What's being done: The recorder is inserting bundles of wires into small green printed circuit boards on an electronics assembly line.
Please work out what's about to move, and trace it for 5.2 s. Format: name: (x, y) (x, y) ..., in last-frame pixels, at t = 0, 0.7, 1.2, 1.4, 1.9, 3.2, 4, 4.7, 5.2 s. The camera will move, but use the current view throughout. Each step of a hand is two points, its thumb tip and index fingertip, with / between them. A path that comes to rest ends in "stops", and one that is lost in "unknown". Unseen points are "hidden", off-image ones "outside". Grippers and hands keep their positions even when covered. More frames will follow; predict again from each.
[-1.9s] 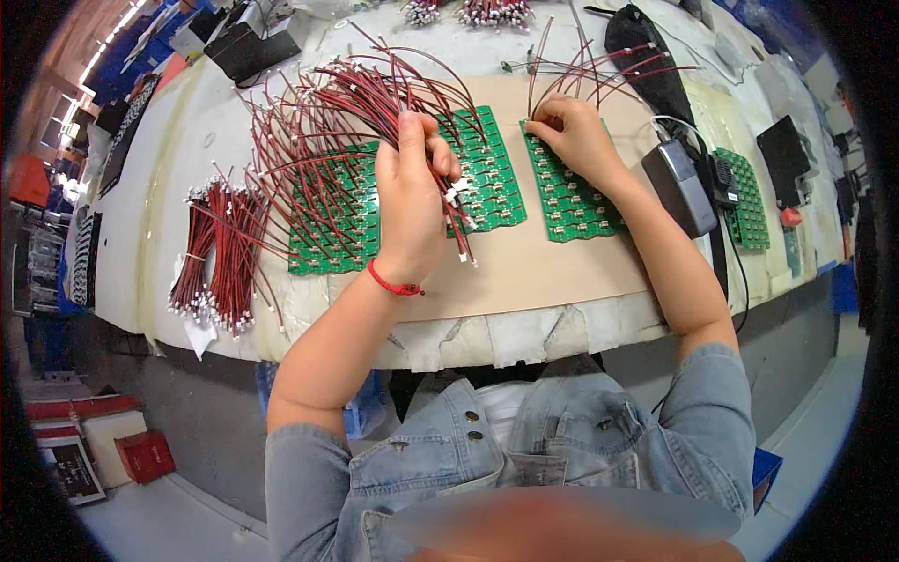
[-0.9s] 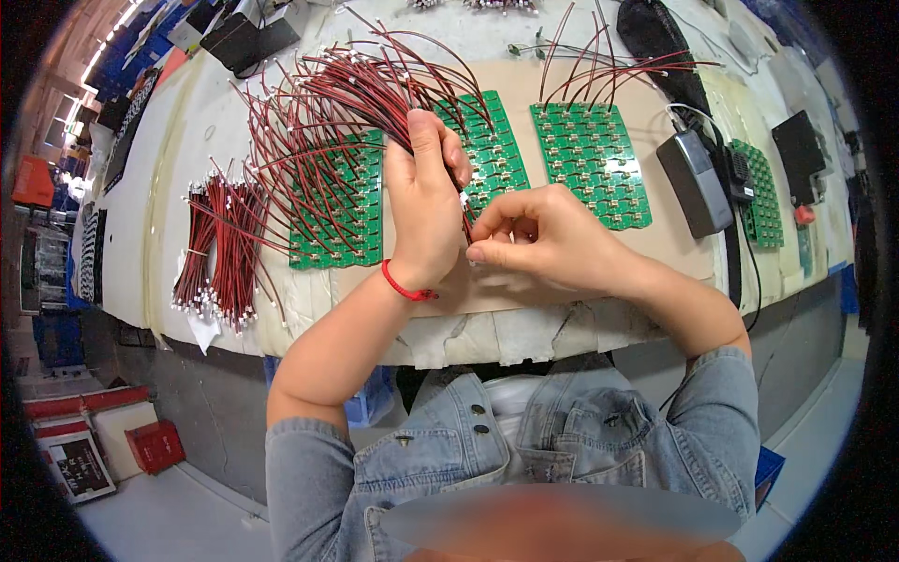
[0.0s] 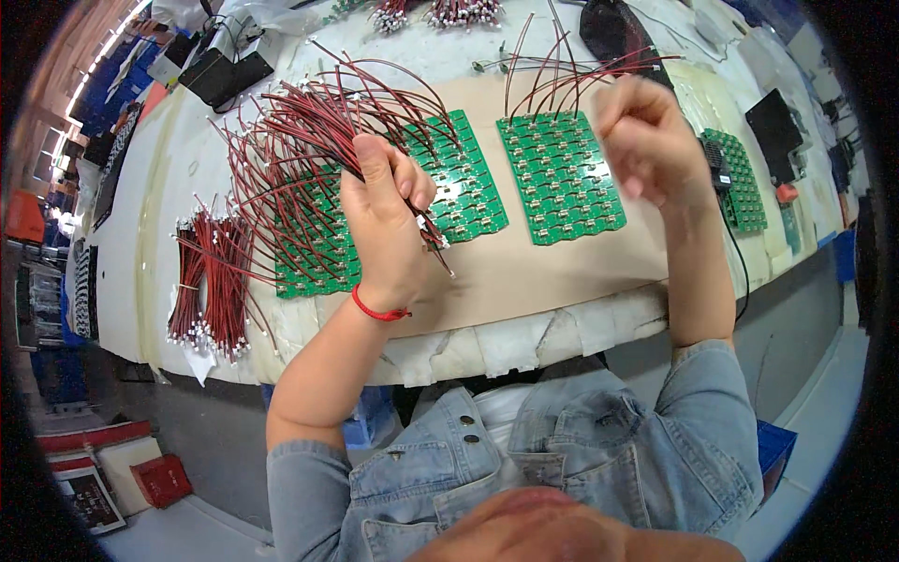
bundle of red and black wires: (351, 152) (365, 148) (363, 148) (369, 144) (395, 157) (405, 158) (445, 161) (470, 153) (443, 144)
red and black wire with white plugs: (625, 67) (637, 88) (636, 87) (631, 84) (638, 95) stops
left hand: (353, 136)/(397, 164) (374, 134)/(406, 163) (380, 136)/(405, 171) (378, 133)/(406, 161) (398, 147)/(423, 172) (422, 149)/(453, 175) (474, 165)/(484, 184) (513, 167)/(506, 172) (459, 139)/(477, 161)
right hand: (608, 124)/(596, 122) (581, 121)/(583, 126) (580, 125)/(584, 125) (579, 125)/(582, 120) (486, 250)/(500, 238) (490, 225)/(490, 248) (498, 252)/(508, 236) (592, 151)/(595, 161) (587, 273)/(596, 258)

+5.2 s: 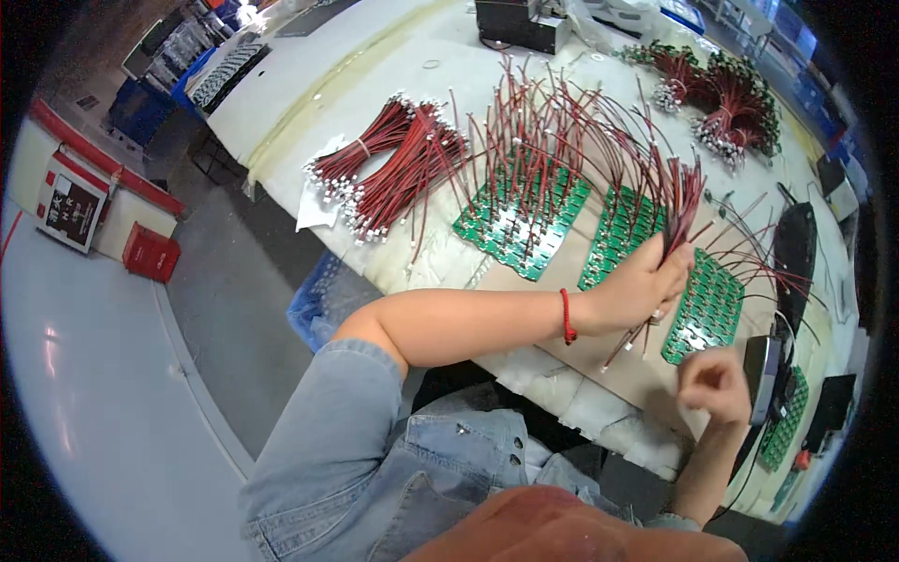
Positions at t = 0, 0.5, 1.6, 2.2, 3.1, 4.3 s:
bundle of red and black wires: (677, 239) (672, 216) (661, 243) (661, 285) (659, 283) (660, 248)
red and black wire with white plugs: hidden hidden (709, 341) (724, 383) (730, 391) (715, 289)
left hand: (692, 247)/(685, 269) (692, 219)/(691, 248) (688, 262)/(682, 271) (682, 315)/(687, 303) (672, 312)/(675, 303) (687, 243)/(684, 265)
right hand: (681, 400)/(689, 395) (796, 389)/(798, 380) (660, 401)/(656, 371) (686, 339)/(663, 353) (685, 359)/(664, 382) (660, 336)/(653, 326)

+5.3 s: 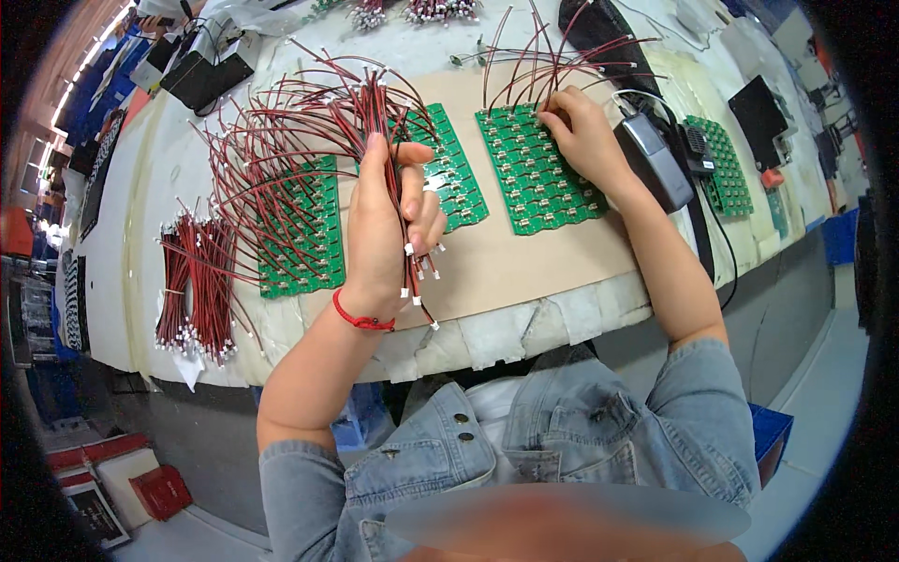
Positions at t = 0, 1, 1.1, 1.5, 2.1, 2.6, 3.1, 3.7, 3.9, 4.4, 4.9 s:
bundle of red and black wires: (385, 162) (393, 162) (393, 161) (385, 167) (426, 168) (386, 157) (349, 154) (366, 155) stops
red and black wire with white plugs: (597, 79) (570, 67) (568, 68) (568, 59) (568, 59) hidden hidden hidden hidden hidden hidden
red and black wire with white plugs: hidden hidden hidden hidden (430, 159) (559, 193) (567, 64) (548, 63) stops
left hand: (370, 140)/(426, 154) (402, 140)/(429, 158) (404, 137)/(430, 157) (416, 131)/(435, 145) (474, 155)/(472, 168) (416, 132)/(423, 158) (354, 125)/(378, 151) (380, 129)/(401, 155) unknown
right hand: (544, 115)/(548, 114) (539, 117)/(543, 113) (539, 117)/(543, 113) (557, 97)/(564, 100) (472, 223)/(478, 238) (561, 263)/(571, 251) (544, 121)/(543, 124) (528, 117)/(533, 115) (528, 116)/(533, 116) (530, 116)/(541, 117) (532, 116)/(541, 117)

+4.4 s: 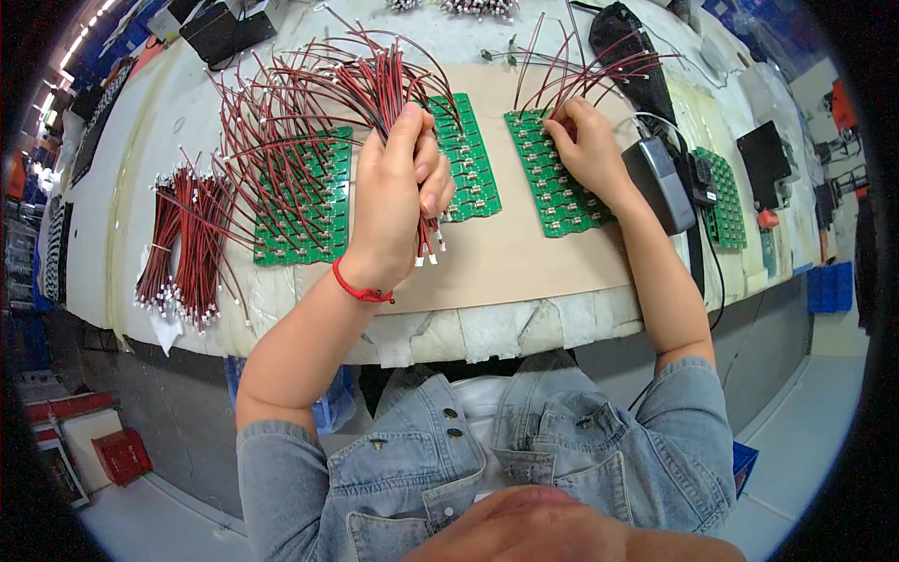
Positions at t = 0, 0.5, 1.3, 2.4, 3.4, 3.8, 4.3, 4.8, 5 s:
bundle of red and black wires: (395, 129) (393, 126) (390, 122) (415, 131) (411, 135) (406, 134) (405, 135) (401, 124) (397, 123)
red and black wire with white plugs: (586, 76) (583, 78) (589, 78) (618, 87) hidden hidden hidden hidden hidden
red and black wire with white plugs: hidden hidden hidden (474, 170) (623, 76) (568, 70) (563, 72) (566, 76) (567, 82)
right hand: (550, 122)/(561, 125) (552, 123)/(561, 126) (558, 111)/(570, 115) (481, 249)/(483, 244) (606, 99)/(596, 109) (522, 114)/(534, 122) (530, 122)/(542, 126) (520, 125)/(534, 125) (523, 128)/(539, 128)

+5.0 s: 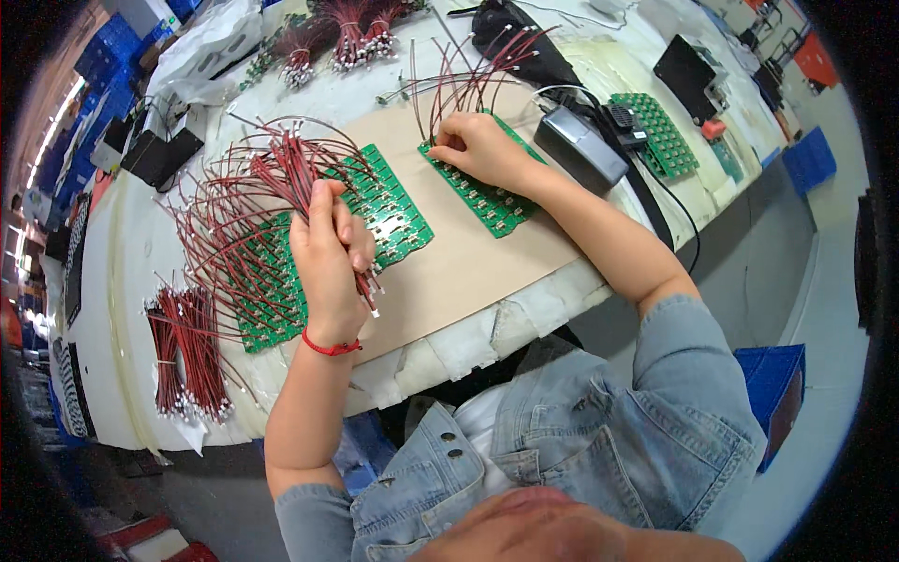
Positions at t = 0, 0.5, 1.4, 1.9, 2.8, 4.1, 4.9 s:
bundle of red and black wires: (309, 200) (315, 200) (315, 201) (315, 200) (303, 195) (292, 201) (258, 203)
red and black wire with white plugs: hidden hidden hidden hidden (332, 225) (479, 108) (472, 104)
left hand: (318, 184)/(345, 188) (324, 182)/(352, 188) (325, 181)/(351, 187) (323, 182)/(350, 185) (309, 184)/(344, 199) (292, 184)/(323, 202) (248, 180)/(263, 189)
right hand: (434, 153)/(448, 146) (442, 148)/(453, 154) (436, 150)/(450, 147) (435, 154)/(444, 144) (403, 277)/(404, 281) (451, 157)/(450, 149) (448, 155)/(446, 151)

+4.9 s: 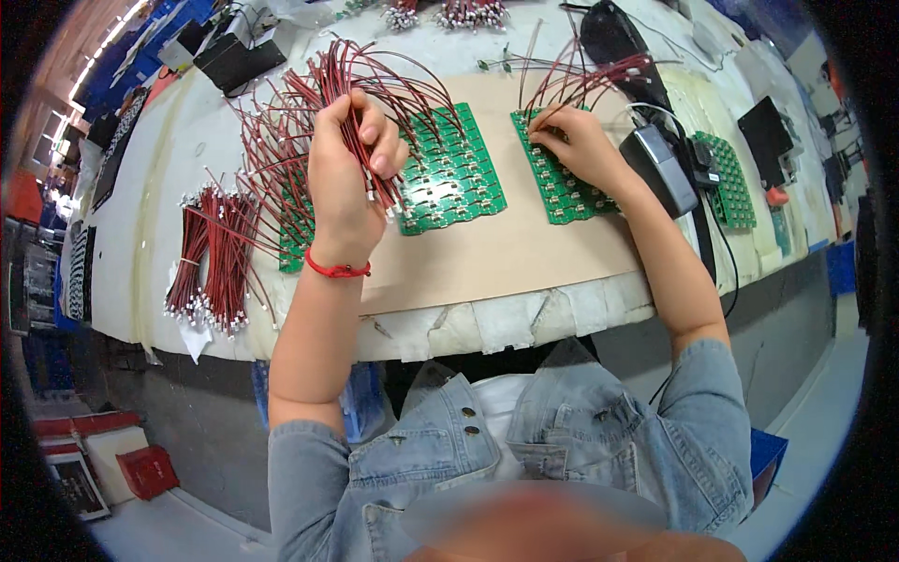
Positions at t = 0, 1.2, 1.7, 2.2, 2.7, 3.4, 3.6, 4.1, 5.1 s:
bundle of red and black wires: (351, 119) (315, 87) (231, 126) (325, 98) (381, 82) (382, 91) (368, 102) (368, 105) (343, 114)
red and black wire with white plugs: (576, 96) (509, 74) (503, 83) (505, 99) (497, 98) (506, 95) stops
red and black wire with white plugs: hidden hidden hidden hidden hidden hidden (377, 104) (400, 96) (451, 30)
left hand: (347, 94)/(362, 107) (308, 91)/(370, 125) (201, 92)/(218, 117) (329, 80)/(350, 111) (396, 85)/(423, 109) (402, 99)/(423, 131) (380, 97)/(410, 126) (384, 100)/(411, 129) (349, 95)/(366, 124)
right hand: (537, 136)/(536, 131) (454, 120)/(450, 119) (453, 148)/(459, 145) (463, 148)/(464, 142) (466, 138)/(479, 137) (445, 162)/(457, 170) (446, 148)/(442, 166) (461, 145)/(456, 161) (532, 92)/(538, 95)

